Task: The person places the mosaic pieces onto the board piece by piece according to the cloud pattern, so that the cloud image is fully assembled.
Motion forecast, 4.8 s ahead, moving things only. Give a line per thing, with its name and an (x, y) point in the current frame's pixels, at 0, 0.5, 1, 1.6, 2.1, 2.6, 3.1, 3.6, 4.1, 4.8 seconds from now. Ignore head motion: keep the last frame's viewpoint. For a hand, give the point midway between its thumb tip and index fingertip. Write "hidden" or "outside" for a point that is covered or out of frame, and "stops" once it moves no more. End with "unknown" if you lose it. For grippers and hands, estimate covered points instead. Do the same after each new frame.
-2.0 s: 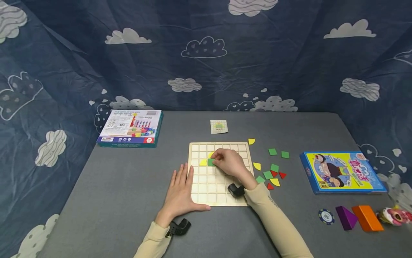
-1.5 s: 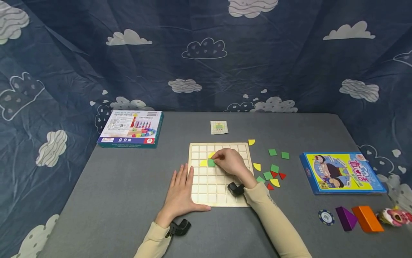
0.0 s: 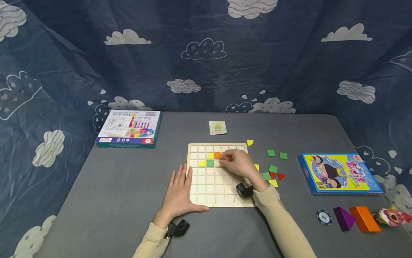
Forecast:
green square mosaic tile: (271, 153) hidden hidden (270, 152) (268, 152) (266, 153) (246, 158) (227, 161) (218, 163) (218, 164)
right hand: (225, 161) (253, 153) (273, 151) (277, 153) (275, 153) (273, 154) (253, 159) (234, 160) (226, 161) (226, 161)

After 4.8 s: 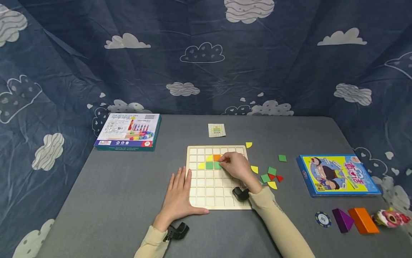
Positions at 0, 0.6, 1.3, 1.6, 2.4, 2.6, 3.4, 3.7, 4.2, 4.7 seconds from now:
green square mosaic tile: (282, 158) (282, 158) (282, 158) (282, 158) (283, 158) (282, 157) (279, 157) (279, 157) (270, 157) (260, 156)
right hand: (225, 163) (225, 164) (234, 164) (253, 157) (285, 153) (285, 155) (283, 158) (283, 157) (276, 157) (263, 156)

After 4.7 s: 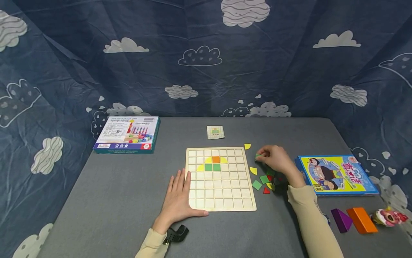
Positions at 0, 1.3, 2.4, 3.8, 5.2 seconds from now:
green square mosaic tile: (258, 157) (226, 166) stops
right hand: (262, 157) (232, 164) (231, 164) (237, 161) (255, 146)

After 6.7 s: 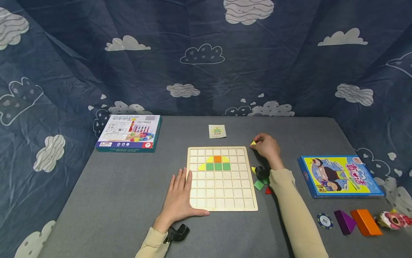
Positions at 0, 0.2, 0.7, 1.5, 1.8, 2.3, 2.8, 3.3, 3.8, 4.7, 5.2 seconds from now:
yellow quarter-circle mosaic tile: (253, 143) (253, 144) (247, 151) (236, 166) stops
right hand: (259, 143) (259, 143) (253, 150) (242, 163) (239, 165) (240, 165) (239, 164) (241, 166) (245, 166) (261, 169) (261, 170)

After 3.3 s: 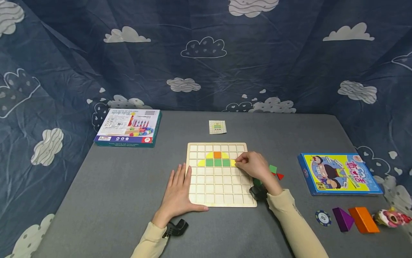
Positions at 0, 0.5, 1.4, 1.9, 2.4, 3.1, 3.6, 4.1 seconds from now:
yellow quarter-circle mosaic tile: hidden hidden (254, 166) (256, 166) (254, 166) (223, 168) (204, 169) (201, 169)
right hand: (241, 163) (245, 163) (261, 166) (261, 167) (259, 167) (229, 169) (212, 167) (210, 169)

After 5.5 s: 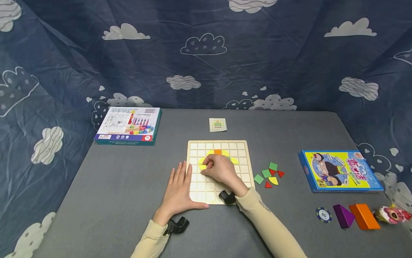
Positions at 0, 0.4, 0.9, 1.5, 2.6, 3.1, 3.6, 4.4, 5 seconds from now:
right hand: (209, 168) (209, 168) (209, 168) (211, 169) (259, 172) (263, 177) stops

